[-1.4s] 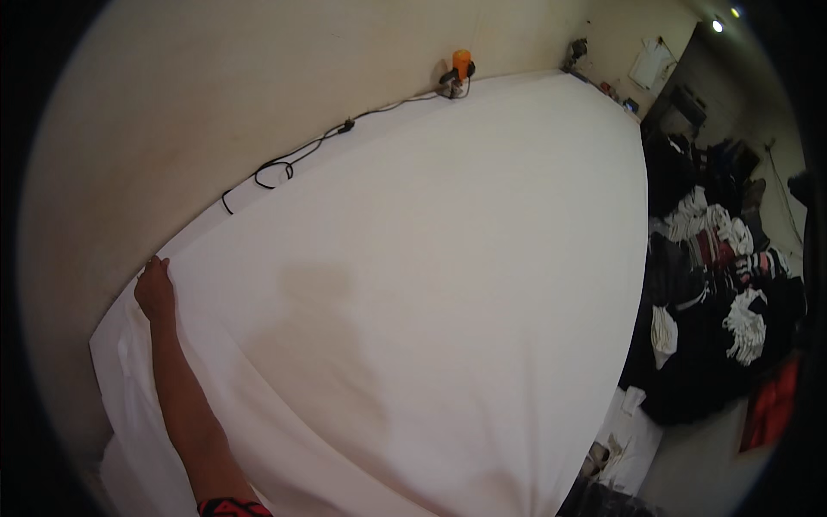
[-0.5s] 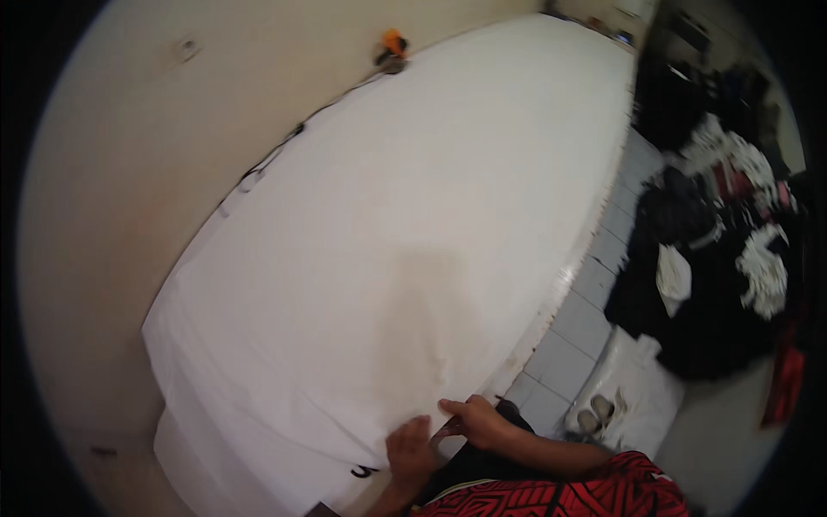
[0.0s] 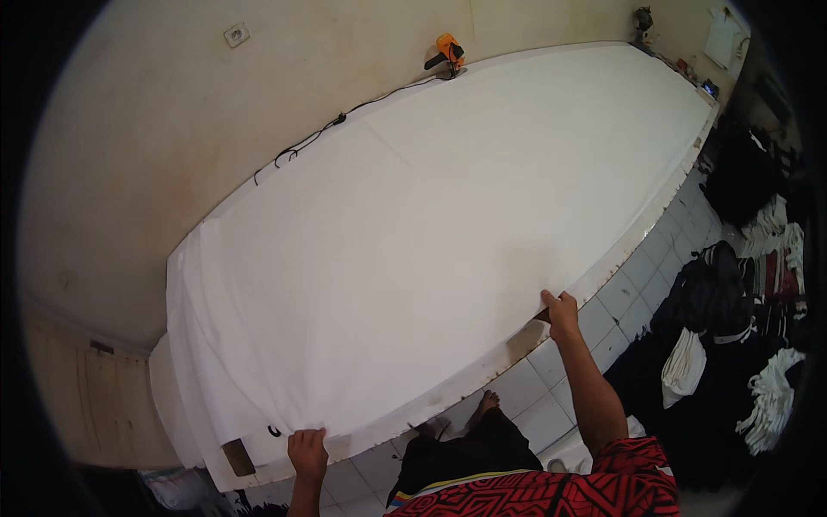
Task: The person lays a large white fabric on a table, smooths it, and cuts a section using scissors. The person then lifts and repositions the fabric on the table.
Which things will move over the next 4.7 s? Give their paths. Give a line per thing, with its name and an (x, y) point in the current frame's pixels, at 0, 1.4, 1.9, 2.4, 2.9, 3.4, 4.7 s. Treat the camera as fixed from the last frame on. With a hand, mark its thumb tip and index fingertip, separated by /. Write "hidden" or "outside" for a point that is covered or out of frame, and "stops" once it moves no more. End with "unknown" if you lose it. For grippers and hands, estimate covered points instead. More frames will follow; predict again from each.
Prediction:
large white fabric: (407, 239) (540, 156) (587, 125) (613, 112) (650, 105) (646, 102) (360, 214)
left hand: (321, 439)/(321, 432) (561, 250)/(554, 226) (618, 189)/(617, 172) (650, 149)/(645, 137) (649, 116)/(642, 106) (697, 154)/(696, 149) (691, 124)/(685, 115)
right hand: (544, 290)/(544, 290) (636, 211)/(634, 214) (662, 178)/(661, 180) (680, 155)/(680, 158) (685, 144)/(684, 149) (689, 134)/(688, 138) (699, 123)/(700, 121)

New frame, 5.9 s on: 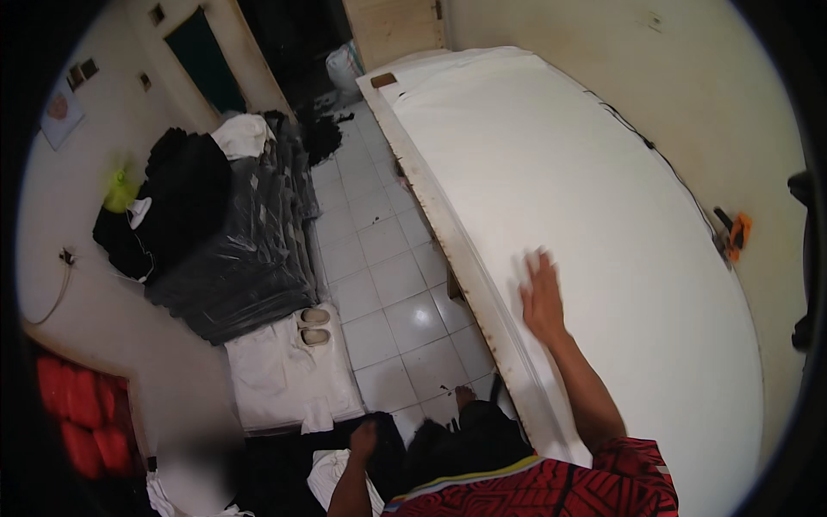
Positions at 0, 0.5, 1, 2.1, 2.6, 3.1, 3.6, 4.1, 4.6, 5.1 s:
large white fabric: (607, 246) (607, 246) (607, 246) (440, 55) (466, 69) (468, 53) (468, 71) (469, 71) (455, 79) (449, 98)
left hand: (375, 427)/(373, 425) (318, 321)/(315, 327) (360, 90)/(363, 87) (374, 57)/(380, 55) (493, 55)/(500, 55) (494, 37)/(495, 38) (504, 58)/(506, 58) (504, 53)/(503, 54) (469, 66)/(481, 64) (444, 71)/(456, 68)
right hand: (516, 299)/(524, 269) (415, 157)/(425, 138) (375, 98)/(386, 98) (380, 84)/(386, 91) (387, 73)/(398, 81) (366, 68)/(367, 80) (356, 92)/(357, 94) (352, 96)/(350, 97) (367, 94)/(363, 99) (383, 96)/(381, 99)

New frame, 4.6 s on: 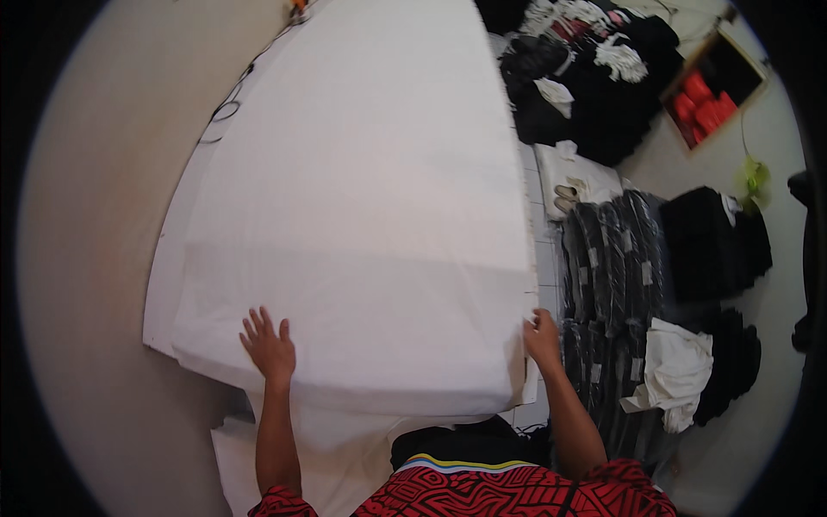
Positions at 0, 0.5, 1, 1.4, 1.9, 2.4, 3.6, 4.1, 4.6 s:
large white fabric: (362, 233) (396, 212) (393, 199) (407, 173) (400, 190) (399, 216) (399, 216) (396, 277) (385, 285)
black tailor's scissors: hidden hidden hidden hidden hidden (519, 198) (551, 273) (530, 272) (511, 269)
left hand: (275, 319)/(251, 304) (337, 326)/(308, 321) (388, 335)/(356, 335) (501, 308)/(483, 298) (524, 301)/(523, 301) (427, 312)/(402, 321) (512, 287)/(502, 278) (512, 294)/(502, 291) (500, 317)/(498, 321)
right hand: (528, 321)/(535, 313) (502, 295)/(501, 308) (500, 304)/(502, 316) (541, 254)/(537, 254) (502, 217)/(491, 209) (523, 203)/(519, 197) (565, 285)/(560, 283) (549, 281)/(548, 281) (522, 277)/(530, 274)

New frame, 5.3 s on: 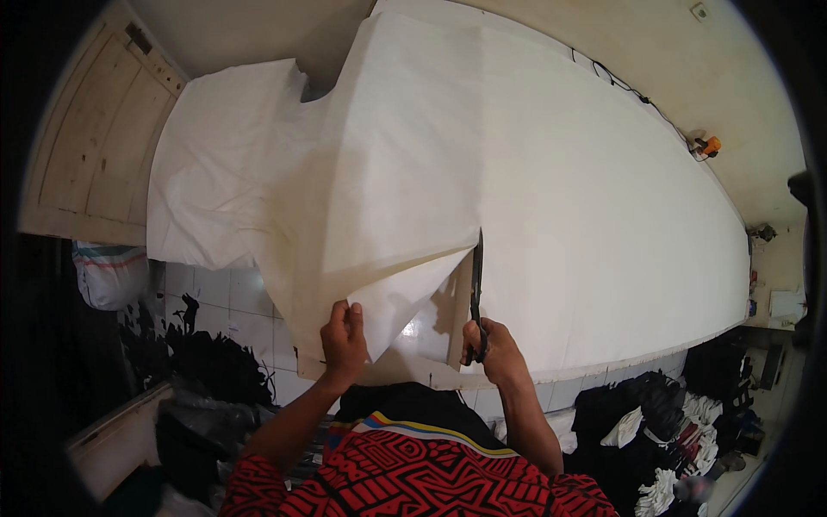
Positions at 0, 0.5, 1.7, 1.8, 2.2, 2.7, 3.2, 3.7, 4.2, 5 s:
large white fabric: (446, 187) (438, 188) (433, 177) (430, 172) (423, 169) (420, 170) (417, 166) (413, 154) (408, 150) (399, 143)
black tailor's scissors: (478, 297) (483, 248) (485, 155) (484, 152) (483, 135) (484, 101) (485, 86) (483, 63) (484, 55) (486, 39)
left hand: (356, 305)/(354, 310) (303, 199)/(298, 195) (305, 209)/(304, 218) (304, 209)/(304, 218) (305, 210)/(306, 218) (306, 212)/(307, 222) stops
right hand: (466, 314)/(463, 333) (477, 273)/(472, 297) (488, 165)/(484, 203) (489, 158)/(485, 196) (484, 136)/(486, 172) (485, 102)/(487, 136) (483, 78)/(489, 110) (481, 58)/(489, 88) (482, 44)/(490, 71) (479, 29)/(488, 51)

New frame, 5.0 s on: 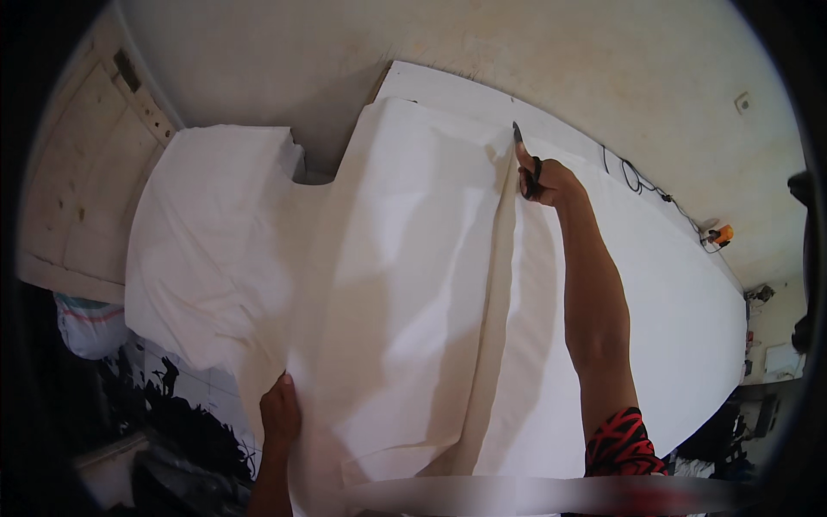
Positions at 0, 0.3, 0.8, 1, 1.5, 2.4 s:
large white fabric: (401, 291) (393, 293) (331, 349) (272, 375) (305, 356) (382, 442)
black tailor's scissors: (525, 159) (561, 302) (559, 481) (559, 481) (559, 481) hidden
long wooden plank: hidden hidden hidden (335, 506) (476, 436) (578, 373)
left hand: (287, 378)/(291, 374) (328, 414)/(314, 390) (430, 459)/(418, 452) (360, 494)/(354, 468) (376, 491)/(370, 480) outside
right hand: (516, 142)/(522, 172) (550, 352)/(541, 343) (507, 489)/(526, 478) (323, 438)/(363, 414) (456, 486)/(482, 456) outside/(519, 509)

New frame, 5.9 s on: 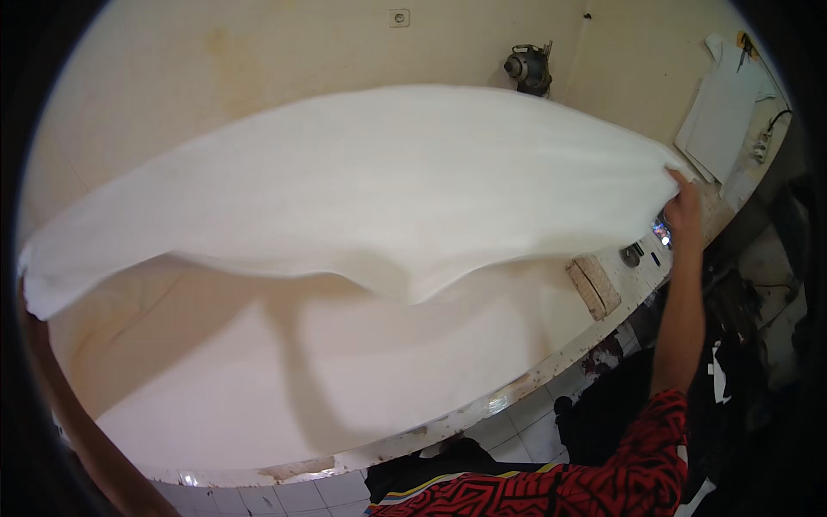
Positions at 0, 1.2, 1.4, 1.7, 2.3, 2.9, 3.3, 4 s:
large white fabric: (375, 187) (400, 254) (394, 243) (369, 252) (363, 249) (366, 238) (377, 236) (414, 258)
beige brick weight: (593, 286) (595, 271) (601, 269) (605, 255) stops
dark rectangular block weight: hidden (486, 146) (486, 146) (486, 146) (486, 146) (483, 141) (519, 147) (532, 151)
right hand: (668, 168)/(663, 160) (573, 291)/(587, 257) (587, 284)/(605, 256) (591, 261)/(602, 240) (502, 182)/(505, 169) (481, 155)/(489, 140) (516, 169)/(518, 159) (575, 296)/(562, 297)

